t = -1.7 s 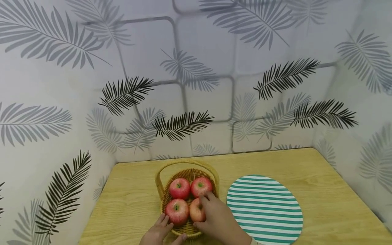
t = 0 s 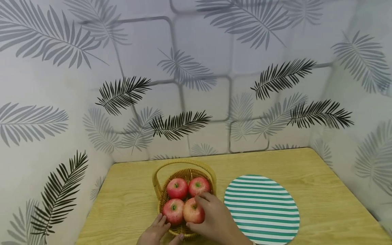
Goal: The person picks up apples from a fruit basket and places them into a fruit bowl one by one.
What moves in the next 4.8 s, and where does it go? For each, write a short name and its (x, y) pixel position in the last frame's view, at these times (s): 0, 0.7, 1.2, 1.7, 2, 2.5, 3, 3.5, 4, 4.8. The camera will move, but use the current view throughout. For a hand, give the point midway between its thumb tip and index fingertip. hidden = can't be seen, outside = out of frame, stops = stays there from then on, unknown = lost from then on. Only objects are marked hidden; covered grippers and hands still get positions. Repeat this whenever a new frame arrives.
red-yellow apple: (194, 211) (212, 210) (236, 198) (245, 190) stops
right hand: (192, 203) (208, 203) (231, 192) (238, 184) (239, 182) (238, 182) (238, 182) (237, 182) (226, 176) (213, 170)

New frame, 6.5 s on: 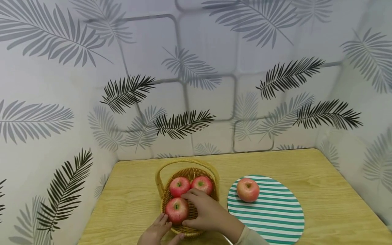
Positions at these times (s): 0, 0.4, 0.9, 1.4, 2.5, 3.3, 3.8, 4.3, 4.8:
red apple: (177, 210) (177, 210) (177, 210) (178, 211) (185, 210) (198, 210) (216, 208) (233, 206) (251, 199)
right hand: (184, 202) (180, 202) (177, 202) (177, 204) (184, 202) (196, 202) (213, 202) (229, 199) (246, 192)

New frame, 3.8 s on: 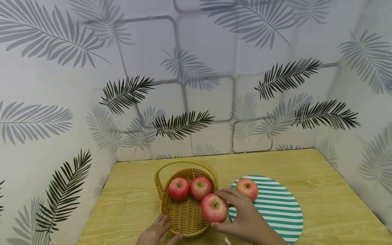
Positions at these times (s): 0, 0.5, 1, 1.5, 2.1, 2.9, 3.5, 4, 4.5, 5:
red apple: (215, 208) (232, 206) (249, 199) (272, 185) (272, 187) (271, 190) stops
right hand: (212, 202) (228, 199) (245, 193) (265, 180) (266, 180) (265, 183) (264, 183) (260, 181) (240, 191) (224, 198)

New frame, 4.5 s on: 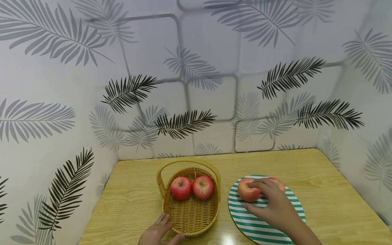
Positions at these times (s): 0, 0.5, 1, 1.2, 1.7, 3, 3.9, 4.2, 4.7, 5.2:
right hand: (242, 190) (227, 197) (214, 200) (206, 204) (191, 204) (181, 188) (181, 184) stops

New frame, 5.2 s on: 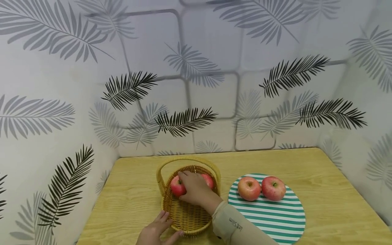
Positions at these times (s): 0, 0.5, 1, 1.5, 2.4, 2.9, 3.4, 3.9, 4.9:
red apple: (179, 186) (178, 188) (176, 190) (176, 191) (183, 201) (190, 205) (203, 207) (217, 209) (247, 207)
right hand: (181, 180) (179, 182) (176, 184) (177, 185) (183, 194) (190, 198) (200, 200) (215, 203) (241, 200)

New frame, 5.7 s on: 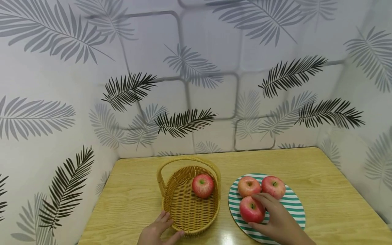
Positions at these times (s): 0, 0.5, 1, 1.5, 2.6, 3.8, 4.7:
right hand: (246, 203) (246, 203) (242, 203) (225, 203) (193, 202) (193, 185) (195, 181)

